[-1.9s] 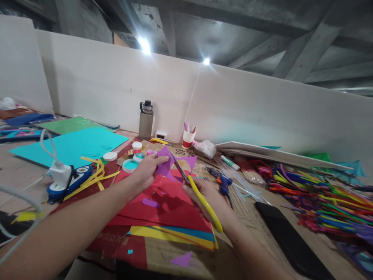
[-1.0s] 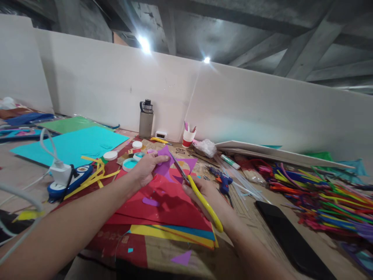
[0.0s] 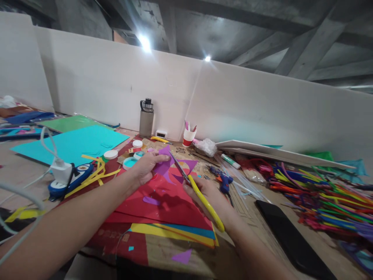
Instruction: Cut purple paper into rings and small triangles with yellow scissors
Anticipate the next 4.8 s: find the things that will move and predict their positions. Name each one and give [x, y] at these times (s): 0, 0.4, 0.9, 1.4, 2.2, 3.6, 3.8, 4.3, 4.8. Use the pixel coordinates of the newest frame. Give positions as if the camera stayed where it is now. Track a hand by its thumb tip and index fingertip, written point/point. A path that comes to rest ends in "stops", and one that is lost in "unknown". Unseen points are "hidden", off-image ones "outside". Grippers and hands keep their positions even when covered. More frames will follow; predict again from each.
purple paper piece: [171, 166] [171, 166] [172, 167] [171, 168] [170, 169] [170, 171] [170, 173] [168, 183] [173, 171]
yellow-handled scissors: [192, 183] [192, 183] [191, 183] [192, 183] [192, 184] [191, 185] [191, 185] [196, 166] [192, 161]
left hand: [171, 158]/[167, 157] [171, 158]/[167, 156] [171, 159]/[168, 158] [171, 159]/[168, 158] [172, 161]/[168, 160] [173, 164]/[171, 162] [174, 165]/[171, 163] [173, 182]/[170, 182] [174, 177]/[171, 176]
right hand: [184, 186]/[187, 193] [184, 186]/[186, 193] [184, 186]/[189, 194] [184, 186]/[189, 194] [185, 187]/[189, 195] [184, 189]/[187, 195] [184, 188]/[188, 196] [180, 174]/[185, 164] [178, 167]/[183, 156]

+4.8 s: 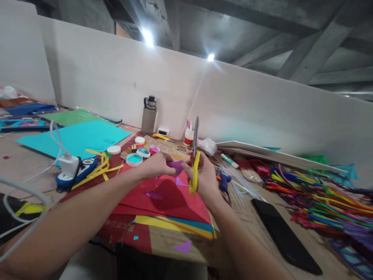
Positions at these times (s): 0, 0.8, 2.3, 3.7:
purple paper piece: [175, 167] [191, 152] [171, 140] [169, 143]
yellow-handled scissors: [195, 159] [221, 162] hidden [187, 164]
left hand: [177, 173]/[173, 172] [203, 165]/[198, 162] [180, 144]/[180, 143] [180, 147]/[180, 146]
right hand: [181, 164]/[186, 154] [205, 155]/[214, 153] unknown

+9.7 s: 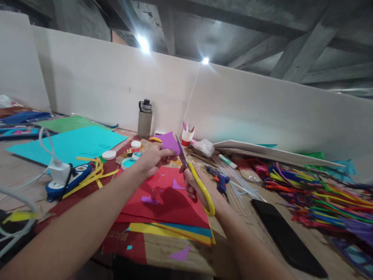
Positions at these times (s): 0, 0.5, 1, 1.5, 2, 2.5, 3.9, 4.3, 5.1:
purple paper piece: [168, 143] [168, 143] [167, 144] [167, 144] [163, 138] [184, 162] [193, 155] [164, 130] [167, 133]
yellow-handled scissors: [189, 168] [189, 168] [190, 170] [191, 171] [191, 172] [202, 169] [210, 166] [191, 172] [188, 174]
left hand: [177, 154]/[175, 152] [175, 153]/[174, 152] [174, 154]/[170, 152] [173, 155]/[170, 153] [170, 148]/[167, 148] [182, 176]/[184, 177] [192, 163]/[185, 166] [167, 139]/[163, 141] [170, 141]/[164, 144]

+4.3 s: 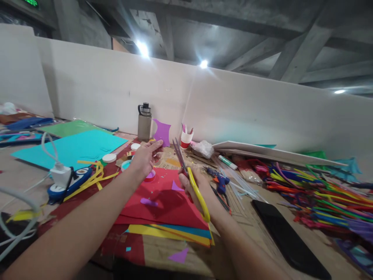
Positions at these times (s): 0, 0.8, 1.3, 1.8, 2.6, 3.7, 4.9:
purple paper piece: [161, 133] [165, 135] [172, 142] [174, 143] [175, 144] [177, 146] [177, 148]
left hand: [165, 141]/[161, 143] [168, 144]/[162, 146] [174, 150]/[170, 153] [175, 151]/[171, 155] [176, 153]/[171, 158] stops
right hand: [179, 175]/[180, 176] [176, 181]/[180, 186] [179, 175]/[181, 184] [179, 173]/[180, 182] [180, 172]/[180, 182] [179, 176]/[183, 186] [176, 180]/[182, 185]

